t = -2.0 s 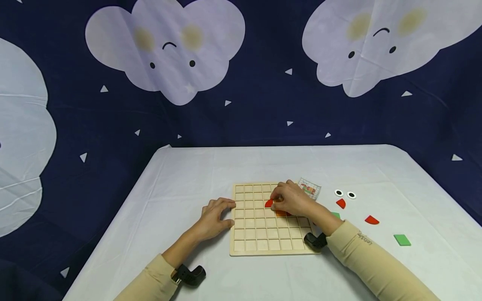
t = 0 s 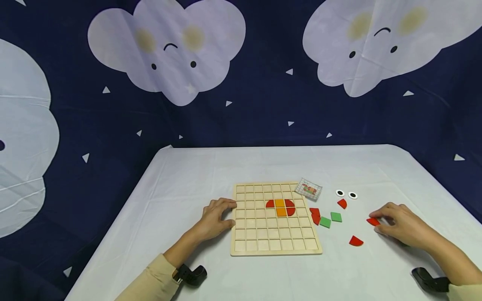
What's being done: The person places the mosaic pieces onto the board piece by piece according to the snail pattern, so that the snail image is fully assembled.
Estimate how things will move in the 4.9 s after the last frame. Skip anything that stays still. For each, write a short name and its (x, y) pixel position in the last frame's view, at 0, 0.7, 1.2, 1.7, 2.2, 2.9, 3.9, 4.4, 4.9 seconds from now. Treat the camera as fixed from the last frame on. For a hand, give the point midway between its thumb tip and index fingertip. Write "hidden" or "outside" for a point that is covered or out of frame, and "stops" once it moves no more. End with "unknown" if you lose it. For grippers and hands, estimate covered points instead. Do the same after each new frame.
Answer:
red quarter-circle tile: (373, 222) (368, 219) (316, 206) (281, 204) (270, 207) (270, 211) stops
right hand: (373, 224) (370, 221) (320, 209) (283, 207) (272, 211) (273, 215) (284, 202) (324, 206) (335, 216)

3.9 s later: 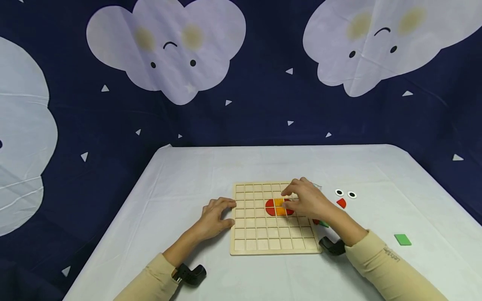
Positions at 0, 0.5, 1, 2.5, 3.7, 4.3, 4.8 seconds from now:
green square tile: (335, 217) (335, 217) (336, 217) (309, 212) (282, 219) stops
right hand: (284, 202) (323, 205) (334, 216) (310, 214) (281, 222) (281, 223) (314, 202)

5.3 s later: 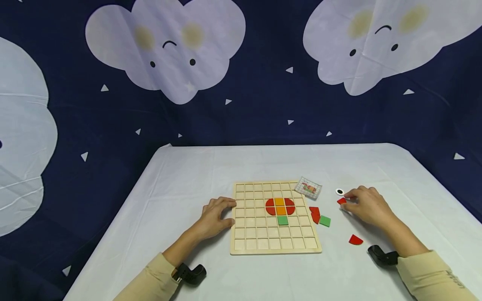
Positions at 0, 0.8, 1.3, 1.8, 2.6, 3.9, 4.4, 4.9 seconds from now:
red quarter-circle tile: (342, 201) (339, 202) (328, 200) (302, 212) (292, 219) stops
right hand: (344, 203) (339, 203) (329, 202) (302, 214) (293, 222) (358, 220) (397, 238) (402, 240)

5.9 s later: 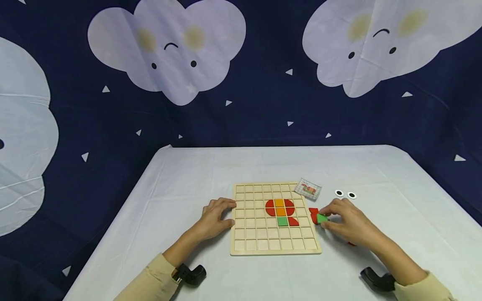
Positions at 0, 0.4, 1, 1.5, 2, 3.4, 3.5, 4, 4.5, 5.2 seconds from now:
green square tile: (322, 219) (286, 217) (272, 219) stops
red quarter-circle tile: (352, 244) (352, 244) (352, 244) (352, 244) (352, 244) (352, 244) (355, 241) (357, 245) (347, 240) (280, 216)
right hand: (322, 221) (286, 220) (271, 222) (270, 223) (270, 224) (350, 240) (353, 242) (359, 246) (350, 242) (284, 219)

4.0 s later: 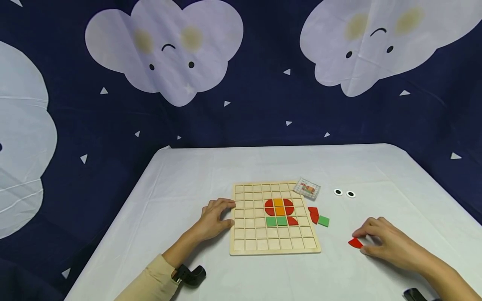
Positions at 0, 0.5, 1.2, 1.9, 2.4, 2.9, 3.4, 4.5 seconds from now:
red quarter-circle tile: (355, 243) (346, 238) (279, 216) (260, 220) stops
right hand: (358, 245) (349, 241) (283, 219) (263, 224) (263, 225) (276, 214) (313, 214) (324, 222)

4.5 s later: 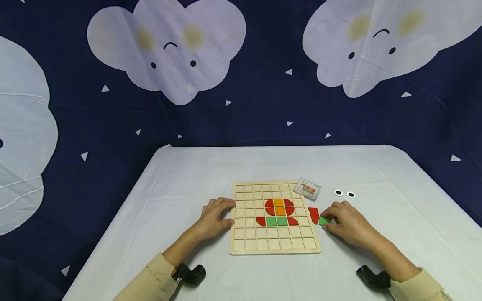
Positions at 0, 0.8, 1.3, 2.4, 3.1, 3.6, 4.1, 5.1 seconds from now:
green square tile: (324, 221) (287, 206) (260, 209) hidden (260, 212) stops
right hand: (324, 223) (287, 208) (260, 211) unknown

